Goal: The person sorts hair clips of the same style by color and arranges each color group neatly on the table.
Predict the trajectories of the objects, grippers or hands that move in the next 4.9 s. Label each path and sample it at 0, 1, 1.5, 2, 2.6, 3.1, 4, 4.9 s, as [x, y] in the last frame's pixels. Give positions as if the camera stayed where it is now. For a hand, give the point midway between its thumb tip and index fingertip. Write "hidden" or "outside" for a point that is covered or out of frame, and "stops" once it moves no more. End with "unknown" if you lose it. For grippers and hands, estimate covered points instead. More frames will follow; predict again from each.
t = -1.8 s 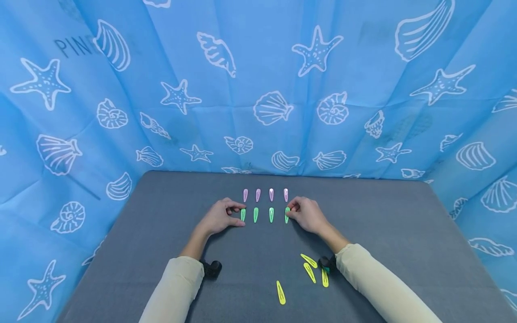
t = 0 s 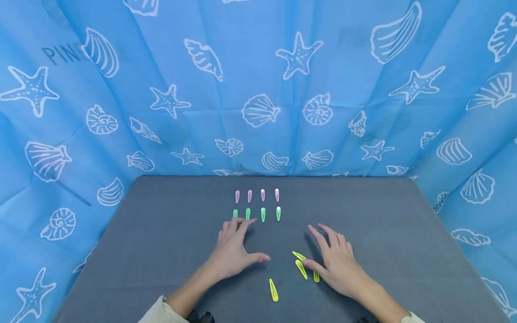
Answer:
yellow hair clip: [274, 290] [274, 290] [276, 277] [274, 272] [243, 240] [230, 238] stops
yellow hair clip: [316, 275] [316, 275] [316, 275] [316, 275] [316, 275] [316, 275] [316, 270] [313, 252]
left hand: [268, 238] [280, 294] [278, 278] [276, 274] [251, 238] [238, 234] [237, 242] [237, 243]
right hand: [310, 243] [318, 269] [317, 268] [317, 268] [317, 268] [317, 268] [321, 272] [314, 247]

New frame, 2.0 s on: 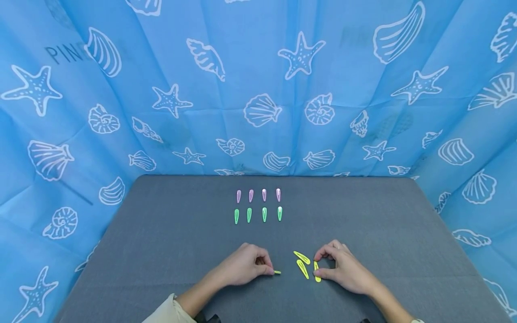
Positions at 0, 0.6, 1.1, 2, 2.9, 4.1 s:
yellow hair clip: [275, 272] [245, 239] [231, 238] stops
yellow hair clip: [317, 271] [317, 271] [317, 271] [317, 270] [314, 252] [248, 238]
left hand: [277, 273] [252, 237] [239, 233] [238, 242] stops
right hand: [319, 268] [319, 268] [319, 268] [322, 271] [315, 247] [253, 234]

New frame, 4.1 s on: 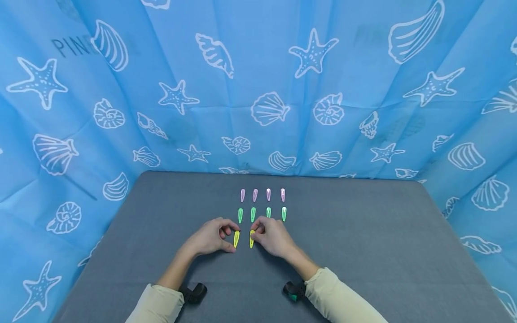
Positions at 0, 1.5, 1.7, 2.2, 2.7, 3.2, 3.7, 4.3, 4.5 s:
yellow hair clip: [306, 258] [306, 258] [306, 258] [306, 258] [307, 256] [306, 243] [287, 238] [269, 238] [268, 238]
right hand: [257, 234] [295, 241] [306, 244] [310, 258] [312, 261] [309, 244] [289, 234] [272, 234] [272, 234]

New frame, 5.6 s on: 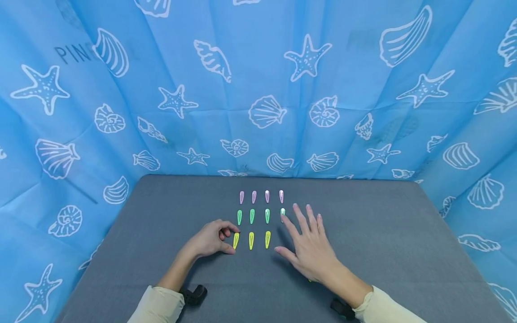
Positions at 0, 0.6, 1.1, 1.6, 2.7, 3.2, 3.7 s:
yellow hair clip: [305, 272] [305, 272] [305, 272] [303, 266] [283, 236] [282, 239] [283, 240]
right hand: [284, 233] [304, 249] [304, 264] [307, 268] [286, 233] stops

